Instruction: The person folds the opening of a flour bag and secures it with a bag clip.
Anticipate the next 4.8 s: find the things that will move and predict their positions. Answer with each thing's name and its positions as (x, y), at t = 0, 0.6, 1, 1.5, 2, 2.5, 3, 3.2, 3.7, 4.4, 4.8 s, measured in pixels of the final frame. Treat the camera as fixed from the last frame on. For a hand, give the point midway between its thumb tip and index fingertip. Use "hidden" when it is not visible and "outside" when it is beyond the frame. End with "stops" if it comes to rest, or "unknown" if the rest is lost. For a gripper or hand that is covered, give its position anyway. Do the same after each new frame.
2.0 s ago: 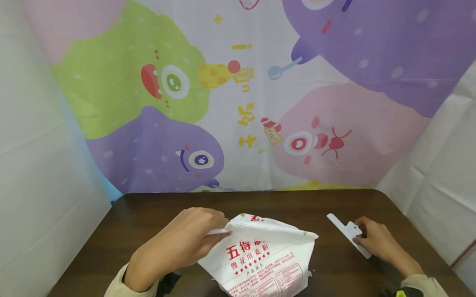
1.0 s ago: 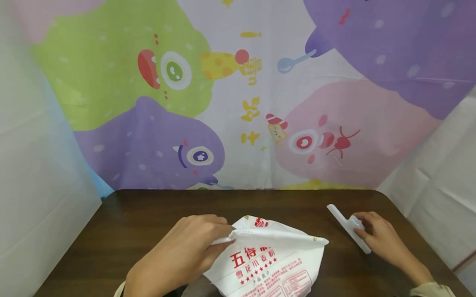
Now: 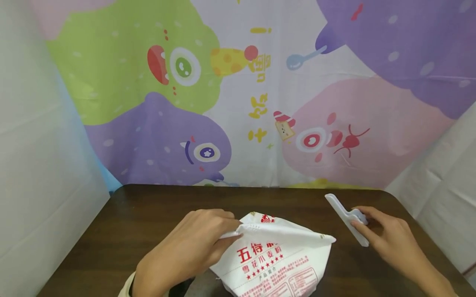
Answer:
pale blue bag clip: (350, 219) (351, 217) (350, 218) (352, 220) (346, 226) (343, 226) (310, 223) (298, 216) (278, 216) (264, 215) (267, 214)
left hand: (236, 235) (237, 234) (237, 234) (237, 234) (236, 234) (235, 235) (234, 235) (234, 235) (234, 236) (235, 235) (251, 229)
right hand: (345, 214) (347, 215) (348, 216) (349, 218) (345, 223) (344, 223) (319, 222) (309, 218) (289, 219) (271, 215) (273, 214)

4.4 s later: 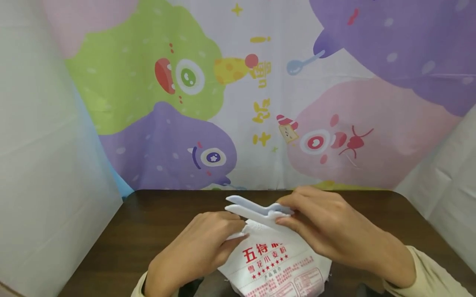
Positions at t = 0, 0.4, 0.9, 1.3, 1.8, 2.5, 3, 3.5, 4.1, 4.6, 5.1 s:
pale blue bag clip: (266, 214) (268, 214) (274, 216) (297, 228) (310, 248) (292, 238) (285, 240) (328, 249) (336, 246) (326, 220) (284, 214)
left hand: (240, 235) (255, 229) (252, 229) (255, 227) (252, 226) (257, 224) (254, 227) stops
right hand: (272, 214) (274, 213) (281, 214) (289, 223) (298, 240) (290, 235) (285, 236) (326, 246) (335, 245) (334, 228) (297, 223)

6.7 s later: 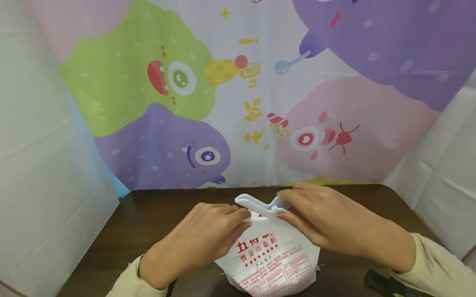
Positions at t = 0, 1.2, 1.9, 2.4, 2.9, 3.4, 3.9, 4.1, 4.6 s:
pale blue bag clip: (267, 208) (274, 215) (276, 217) (271, 216) (273, 219) (276, 223) (275, 216) (276, 216) (279, 215)
left hand: (243, 220) (238, 223) (238, 221) (230, 220) (230, 221) (238, 218) (234, 213) (234, 210) (201, 213)
right hand: (273, 208) (281, 215) (288, 221) (282, 221) (281, 224) (279, 227) (273, 216) (273, 216) (281, 221)

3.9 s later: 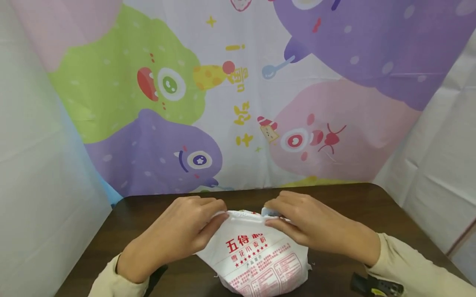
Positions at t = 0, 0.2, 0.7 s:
left hand: (223, 215) (223, 212) (190, 216)

